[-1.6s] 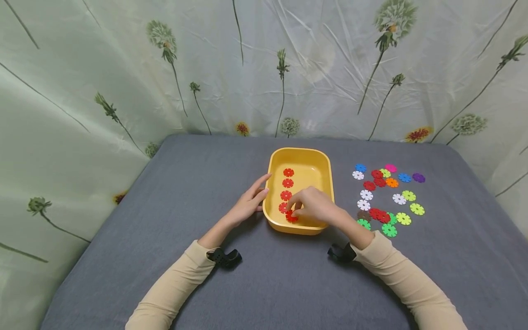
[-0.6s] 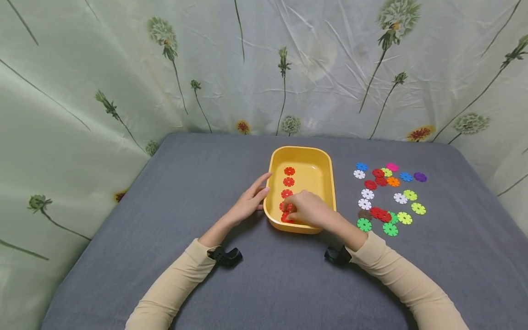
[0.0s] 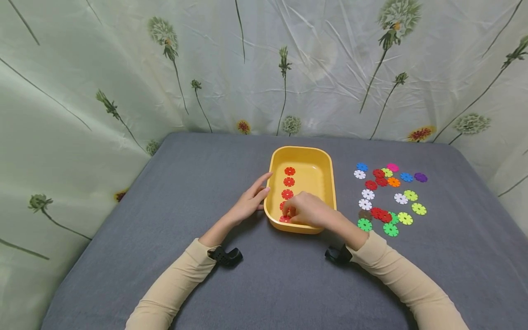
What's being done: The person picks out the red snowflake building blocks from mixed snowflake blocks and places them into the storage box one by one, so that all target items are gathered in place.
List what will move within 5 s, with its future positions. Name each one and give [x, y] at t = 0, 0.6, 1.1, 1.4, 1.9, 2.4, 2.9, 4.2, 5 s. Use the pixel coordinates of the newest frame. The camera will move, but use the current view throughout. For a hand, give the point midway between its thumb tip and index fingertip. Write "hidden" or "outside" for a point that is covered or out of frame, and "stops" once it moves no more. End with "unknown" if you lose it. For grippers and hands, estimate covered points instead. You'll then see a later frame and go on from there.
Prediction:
right hand: [285, 222] [283, 220] [286, 213] [295, 208] [312, 201] [333, 197] [353, 198] [384, 216] [383, 215]

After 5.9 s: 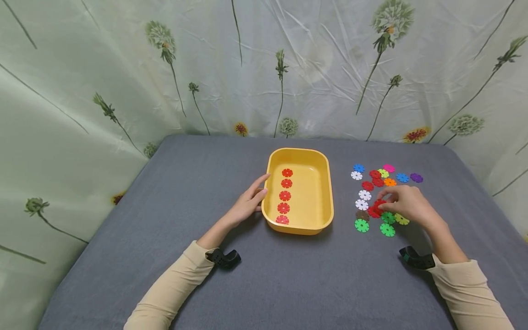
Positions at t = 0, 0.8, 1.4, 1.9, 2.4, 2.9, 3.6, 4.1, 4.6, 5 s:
red snowflake block: [380, 206] [369, 190] [353, 181] [340, 174] [323, 169] [314, 169] [306, 172] stops
right hand: [378, 207] [368, 192] [351, 181] [338, 173] [320, 167] [309, 167] [301, 172] stops

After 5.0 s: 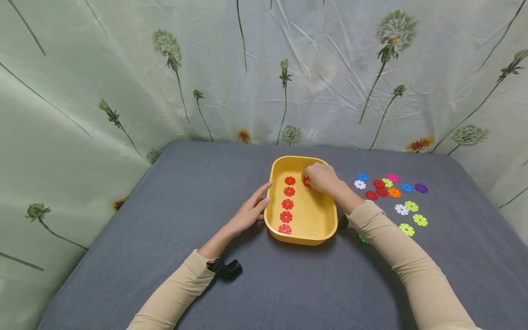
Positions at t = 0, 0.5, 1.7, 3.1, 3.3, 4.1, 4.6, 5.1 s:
right hand: [306, 181] [306, 182] [307, 184] [336, 181] [340, 182] [370, 199] [377, 211] [377, 222]

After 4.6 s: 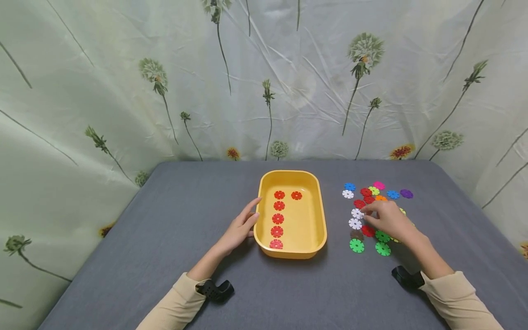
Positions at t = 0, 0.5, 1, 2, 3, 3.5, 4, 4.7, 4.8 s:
red snowflake block: [368, 231] [367, 231] [368, 230] [366, 229] [365, 228] [358, 218] [351, 211] [339, 204] [337, 203]
right hand: [362, 217] [363, 229] [366, 235] [365, 231] [362, 228] [357, 219] [349, 214] [337, 207] [335, 205]

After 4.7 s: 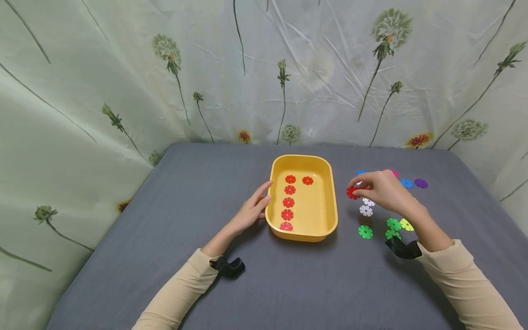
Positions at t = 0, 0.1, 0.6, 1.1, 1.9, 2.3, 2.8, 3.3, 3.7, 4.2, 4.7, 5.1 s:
red snowflake block: [353, 192] [351, 192] [339, 186] [325, 183] [315, 184] [312, 185] [308, 188] stops
right hand: [351, 195] [348, 193] [337, 186] [322, 183] [311, 183] [308, 184] [304, 187] [304, 189] stops

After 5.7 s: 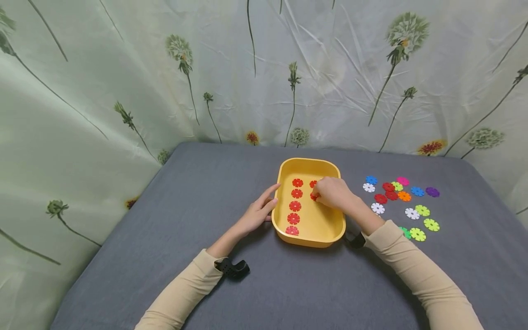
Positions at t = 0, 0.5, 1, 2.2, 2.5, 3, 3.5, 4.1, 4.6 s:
right hand: [314, 201] [314, 196] [328, 181] [373, 187] [376, 190] [378, 199] [381, 201] [382, 200] [377, 198]

